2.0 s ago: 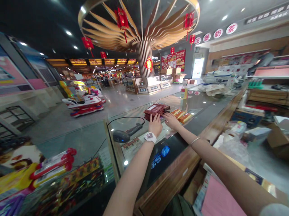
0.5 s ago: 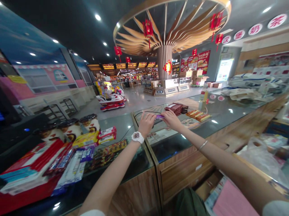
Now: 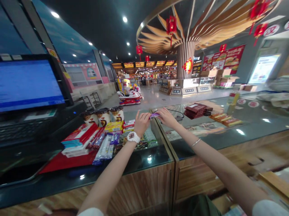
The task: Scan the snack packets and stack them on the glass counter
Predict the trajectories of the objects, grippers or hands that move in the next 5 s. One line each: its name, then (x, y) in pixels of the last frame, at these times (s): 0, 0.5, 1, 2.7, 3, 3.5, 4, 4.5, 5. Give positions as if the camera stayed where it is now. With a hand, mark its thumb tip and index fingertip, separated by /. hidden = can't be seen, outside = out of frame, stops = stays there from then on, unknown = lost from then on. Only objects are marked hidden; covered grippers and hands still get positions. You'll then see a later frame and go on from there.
pink-purple snack bar: (154, 115) (148, 118) (150, 118) (145, 119) (146, 119) (145, 119) (142, 118) stops
dark handheld barcode scanner: (160, 122) (160, 122) hidden hidden (170, 121) (167, 119) (159, 113) (160, 119) (158, 122)
left hand: (150, 119)/(152, 115) (143, 121)/(145, 117) (146, 122)/(146, 116) (144, 122)/(144, 118) (143, 122)/(144, 118) (143, 121)/(144, 118) (142, 121)/(142, 118) (137, 122)/(138, 119) (136, 122)/(138, 120)
right hand: (157, 117)/(155, 114) (151, 122)/(148, 116) (155, 119)/(153, 115) unknown

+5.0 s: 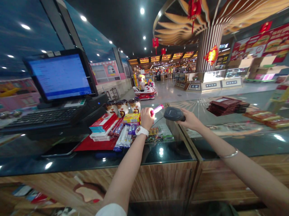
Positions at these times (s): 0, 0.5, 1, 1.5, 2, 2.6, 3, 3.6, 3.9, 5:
pink-purple snack bar: (156, 110) (156, 110) (158, 109) (163, 111) (164, 111) (161, 108) (147, 109) (145, 113) stops
dark handheld barcode scanner: (176, 115) (176, 114) (181, 109) (182, 116) stops
left hand: (152, 113)/(154, 112) (153, 113)/(154, 111) (154, 112)/(154, 108) (161, 114)/(160, 111) (160, 114)/(161, 110) (156, 111)/(157, 107) (142, 113)/(143, 109) (140, 116)/(143, 114) (140, 117)/(143, 114) (149, 125)/(147, 123)
right hand: (177, 121)/(173, 116) (177, 121)/(173, 110) (182, 116)/(179, 108) (187, 120)/(181, 114) (187, 116)/(180, 109) (171, 111)/(169, 108) (155, 111)/(153, 108) (153, 114)/(151, 111) (153, 115)/(151, 113) (154, 118)/(152, 117)

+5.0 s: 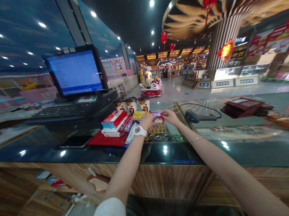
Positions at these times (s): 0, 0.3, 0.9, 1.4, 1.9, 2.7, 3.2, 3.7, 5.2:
dark red snack packet: (242, 103) (242, 103) (242, 103) (242, 103) (242, 103) (242, 99) (238, 97) (243, 99) (178, 109)
left hand: (157, 123)/(156, 121) (158, 124)/(157, 114) (159, 123)/(157, 111) (180, 122)/(181, 112) (221, 120)/(223, 110) (238, 108)/(244, 96) (237, 108)/(241, 101) (237, 105)/(241, 103) (181, 119)/(176, 107)
right hand: (163, 116)/(161, 114) (163, 118)/(161, 114) (164, 117)/(160, 111) (190, 118)/(185, 109) (231, 114)/(228, 102) (253, 106)/(248, 93) (249, 106)/(242, 98) (253, 103)/(244, 101) (182, 114)/(182, 117)

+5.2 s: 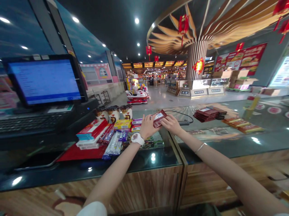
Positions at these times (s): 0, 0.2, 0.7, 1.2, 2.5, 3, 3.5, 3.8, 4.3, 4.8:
dark handheld barcode scanner: (181, 124) (181, 124) (181, 124) (181, 124) (172, 122) (172, 123) (170, 116) (169, 116) (167, 118) (168, 117)
dark red snack packet: (158, 118) (157, 119) (158, 122) (160, 123) (155, 120) (155, 119) (152, 116) (151, 117) (149, 117) (149, 117)
left hand: (161, 127)/(156, 116) (159, 127)/(155, 116) (156, 129)/(157, 119) (158, 131)/(159, 120) (152, 128)/(154, 119) (153, 127)/(153, 119) (150, 124)/(149, 116) (149, 124)/(148, 116) (147, 125)/(148, 117) (146, 123)/(147, 118)
right hand: (162, 122)/(162, 125) (161, 123)/(159, 124) (163, 129)/(159, 115) (164, 129)/(160, 119) (179, 128)/(171, 119) (177, 126)/(172, 121) (175, 121)/(170, 114) (171, 121)/(168, 115) (169, 123)/(167, 117) (169, 123)/(167, 117)

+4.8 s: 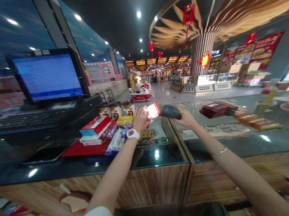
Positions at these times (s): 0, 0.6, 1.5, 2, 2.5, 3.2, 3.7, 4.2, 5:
dark handheld barcode scanner: (172, 112) (173, 110) (179, 117) (179, 118) stops
dark red snack packet: (152, 112) (152, 111) (159, 115) (159, 116) (159, 117) (159, 125) (143, 133) (142, 137) (141, 137)
left hand: (149, 119)/(150, 114) (150, 120)/(150, 112) (156, 123)/(156, 115) (157, 124)/(156, 116) (157, 125)/(158, 116) (156, 134)/(157, 124) (139, 143)/(142, 133) (138, 145)/(142, 136) (136, 141)/(139, 134)
right hand: (173, 118)/(171, 113) (174, 117)/(172, 110) (184, 120)/(179, 116) (185, 121)/(179, 118) (174, 118)/(171, 105) (165, 133)/(159, 117) (149, 142)/(145, 130) (145, 145)/(144, 135) (147, 141)/(143, 136)

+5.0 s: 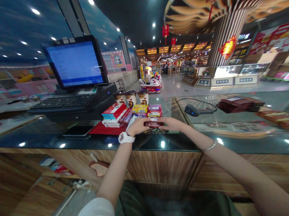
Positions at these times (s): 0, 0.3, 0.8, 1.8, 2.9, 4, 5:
dark red snack packet: (235, 101) (235, 101) (235, 101) (235, 101) (233, 96) (199, 100) (178, 103)
left hand: (149, 127)/(152, 121) (149, 126)/(152, 122) (153, 120)/(155, 117) (221, 108)/(226, 103) (233, 102)/(234, 101) (199, 108)/(201, 106) (178, 112)/(173, 102)
right hand: (159, 128)/(155, 123) (159, 128)/(155, 122) (164, 126)/(158, 116) (237, 106)/(234, 98) (239, 103)/(233, 99) (204, 105)/(204, 107) (180, 109)/(180, 111)

